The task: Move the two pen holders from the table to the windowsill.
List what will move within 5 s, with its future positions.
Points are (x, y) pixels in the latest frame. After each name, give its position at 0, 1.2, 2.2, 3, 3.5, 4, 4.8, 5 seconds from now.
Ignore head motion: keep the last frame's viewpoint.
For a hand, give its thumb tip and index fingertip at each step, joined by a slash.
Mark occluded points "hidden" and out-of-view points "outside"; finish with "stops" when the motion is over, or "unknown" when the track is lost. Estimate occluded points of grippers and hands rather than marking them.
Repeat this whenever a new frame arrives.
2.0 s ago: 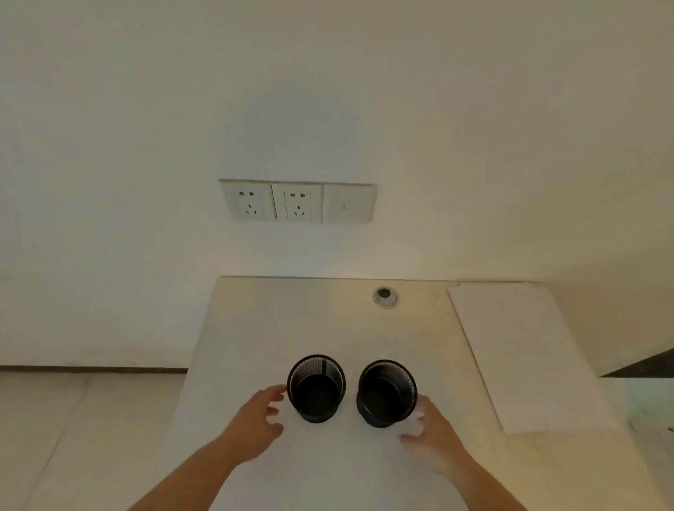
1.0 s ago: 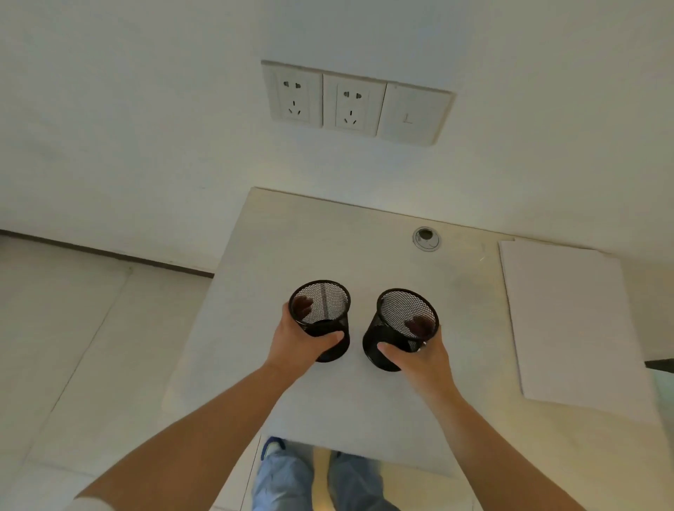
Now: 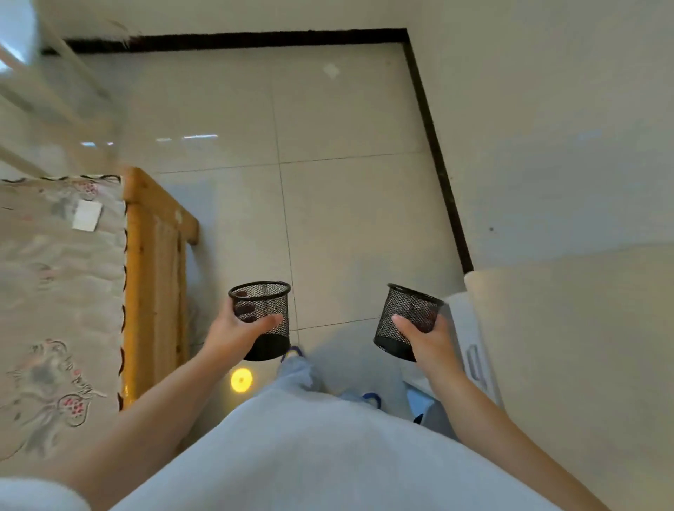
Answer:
black mesh pen holder: (261, 320) (129, 77) outside outside outside outside outside outside
black mesh pen holder: (408, 321) (242, 27) outside outside outside outside outside outside
left hand: (280, 316)/(255, 297) (138, 60)/(113, 67) outside outside outside outside outside outside
right hand: (392, 317)/(410, 307) (220, 13)/(240, 17) outside outside outside outside outside outside

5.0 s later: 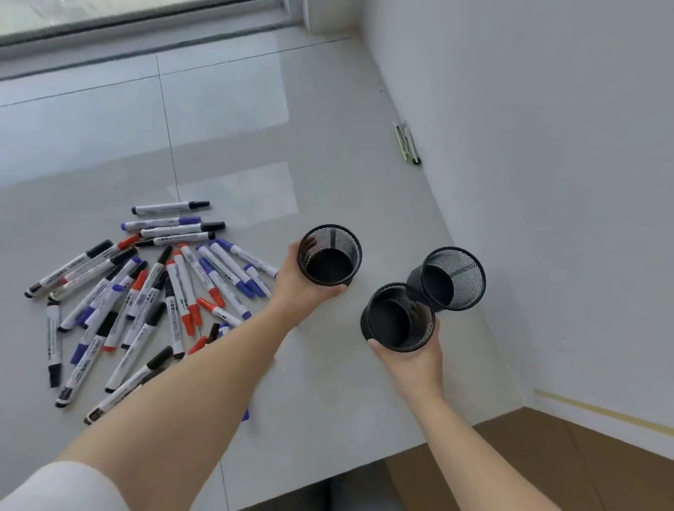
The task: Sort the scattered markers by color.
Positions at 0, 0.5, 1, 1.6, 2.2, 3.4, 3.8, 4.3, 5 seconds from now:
bunch of black markers: (128, 386) (128, 386) (128, 386) (135, 383) (129, 369) (96, 346) (72, 372) outside outside
bunch of black markers: hidden (199, 370) (199, 370) (210, 361) (188, 349) (164, 325) (147, 341) outside outside
left hand: (345, 288)/(314, 245) (300, 316)/(285, 284) (108, 441)/(114, 428) (113, 399)/(108, 382) (108, 406)/(105, 399) (89, 374)/(83, 378) (73, 400)/(67, 416) outside outside
right hand: (371, 342)/(405, 311) (386, 370)/(399, 343) (239, 395)/(232, 393) (201, 375)/(223, 364) (177, 351)/(179, 364) (147, 322)/(182, 326) (139, 341)/(143, 355) outside outside

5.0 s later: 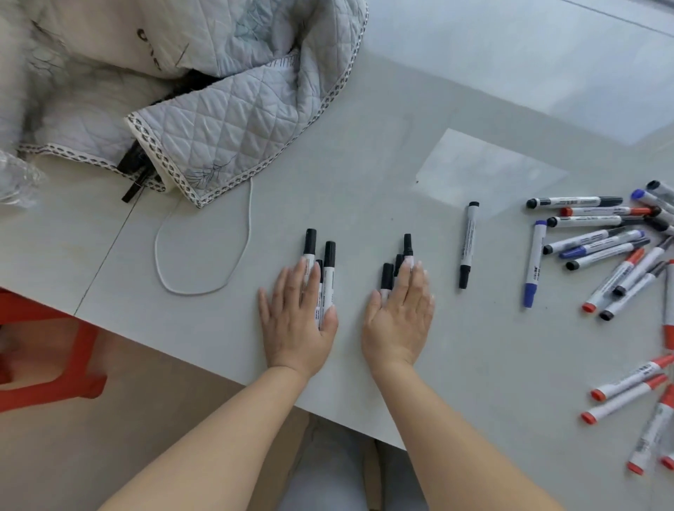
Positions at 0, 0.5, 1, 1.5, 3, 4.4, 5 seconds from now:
bunch of black markers: (317, 286) (322, 269) stops
bunch of black markers: (398, 276) (381, 277) stops
bunch of black markers: (469, 244) (469, 244) (460, 215) (569, 193) (591, 196) (476, 272) (289, 267)
bunch of black markers: (606, 254) (606, 254) (606, 254) (604, 265) (647, 297) (527, 308) (419, 287)
left hand: (330, 307)/(312, 264) (404, 267)/(391, 242) (447, 216)/(433, 214) (571, 213)/(548, 187) (567, 227)/(561, 228) (484, 298)/(480, 299) (296, 281)/(267, 280)
right hand: (379, 290)/(410, 260) (458, 274)/(469, 253) (619, 265)/(612, 250) (614, 263)/(601, 251) (658, 314)/(646, 302) (510, 310)/(513, 330) (416, 303)/(432, 281)

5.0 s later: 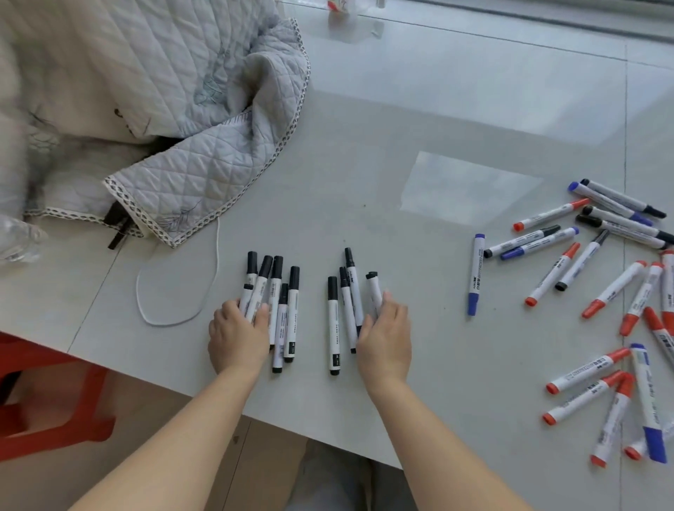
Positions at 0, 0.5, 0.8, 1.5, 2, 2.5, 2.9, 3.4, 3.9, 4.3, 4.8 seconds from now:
bunch of black markers: (254, 293) (269, 293) stops
bunch of black markers: (374, 300) (359, 291) (355, 297) stops
bunch of black markers: (521, 241) (521, 241) (521, 241) (521, 241) (524, 239) (538, 243) (553, 220) (595, 253) (604, 251) (632, 253) (671, 230)
bunch of black markers: (627, 228) (627, 228) (627, 228) (627, 228) (613, 223) (600, 226) (638, 214) (621, 186) (654, 184) outside outside
left hand: (261, 305)/(236, 306) (280, 307)/(250, 280) (296, 295)/(268, 260) (518, 242)/(513, 227) (508, 227)/(499, 225) (534, 243)/(519, 247) (540, 229)/(534, 228) (589, 251)/(598, 246) (587, 247)/(599, 245) (604, 245)/(604, 233) (633, 265)/(613, 269)
right hand: (371, 315)/(386, 293) (340, 314)/(363, 284) (363, 312)/(382, 288) (652, 289)/(639, 276) (641, 232)/(626, 217) (619, 236)/(612, 218) (653, 226)/(650, 219) (630, 193)/(630, 193) (662, 201)/(665, 201) outside outside

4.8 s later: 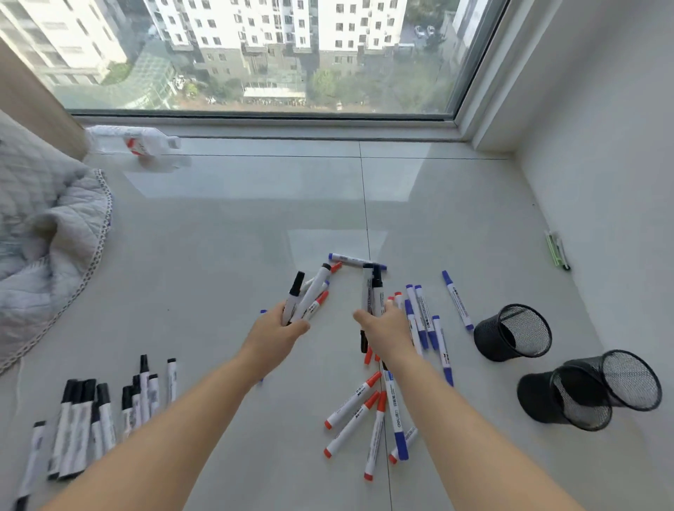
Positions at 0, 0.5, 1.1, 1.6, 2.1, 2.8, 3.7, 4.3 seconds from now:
bunch of black markers: (301, 298) (76, 388) (23, 437) (60, 424) (48, 429) hidden (33, 458) (33, 458)
bunch of black markers: (372, 305) (223, 385) (184, 377) (180, 385) (163, 389) (170, 394) stops
bunch of blue markers: (259, 347) (259, 347) (259, 347) (259, 347) (259, 347) (259, 347) (259, 347) (263, 324)
left hand: (307, 321)/(297, 327) (99, 392)/(97, 404) (18, 445)/(16, 460) (56, 443)/(45, 421) (77, 427)/(33, 414) (65, 423)/(38, 403) (254, 363)/(248, 346) (262, 327)/(255, 328)
right hand: (356, 310)/(364, 311) (207, 398)/(212, 399) (181, 396)/(184, 394) (164, 405)/(194, 376) (138, 413)/(163, 381) (148, 406)/(182, 376) (326, 379)/(331, 357) (318, 304)/(327, 315)

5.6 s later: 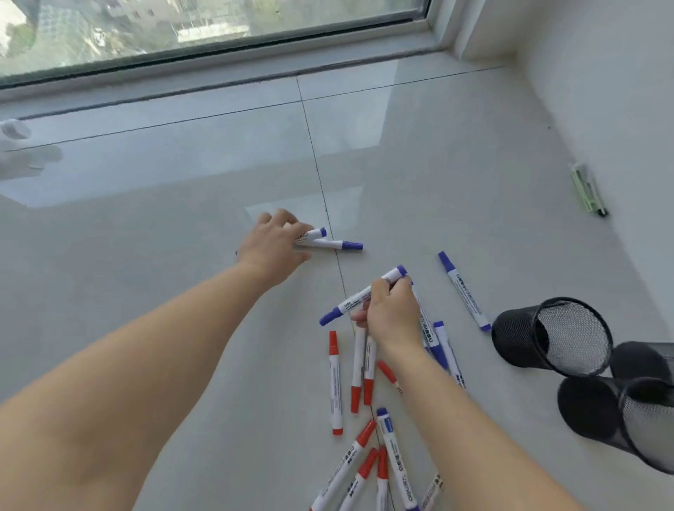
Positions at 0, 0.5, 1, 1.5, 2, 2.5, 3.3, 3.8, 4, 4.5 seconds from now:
bunch of blue markers: (307, 238) (345, 245) (393, 306) (397, 317) (392, 295) (400, 290) (423, 282) (370, 306) (306, 364) outside
bunch of blue markers: (363, 295) (467, 286) (469, 323) (466, 346) (461, 340) (483, 273) (466, 277) (449, 311) (387, 362) outside
left hand: (308, 248)/(310, 226) (332, 255)/(324, 252) (398, 323)/(392, 326) (405, 335)/(393, 338) (406, 306)/(397, 317) (428, 296)/(399, 300) (434, 292)/(420, 299) (386, 291)/(376, 305) (323, 345)/(317, 361) outside
right hand: (380, 277)/(376, 283) (455, 295)/(463, 292) (451, 350)/(477, 303) (460, 358)/(473, 345) (457, 350)/(448, 332) (478, 290)/(479, 262) (463, 297)/(477, 293) (422, 311)/(427, 319) (364, 368)/(366, 377) outside

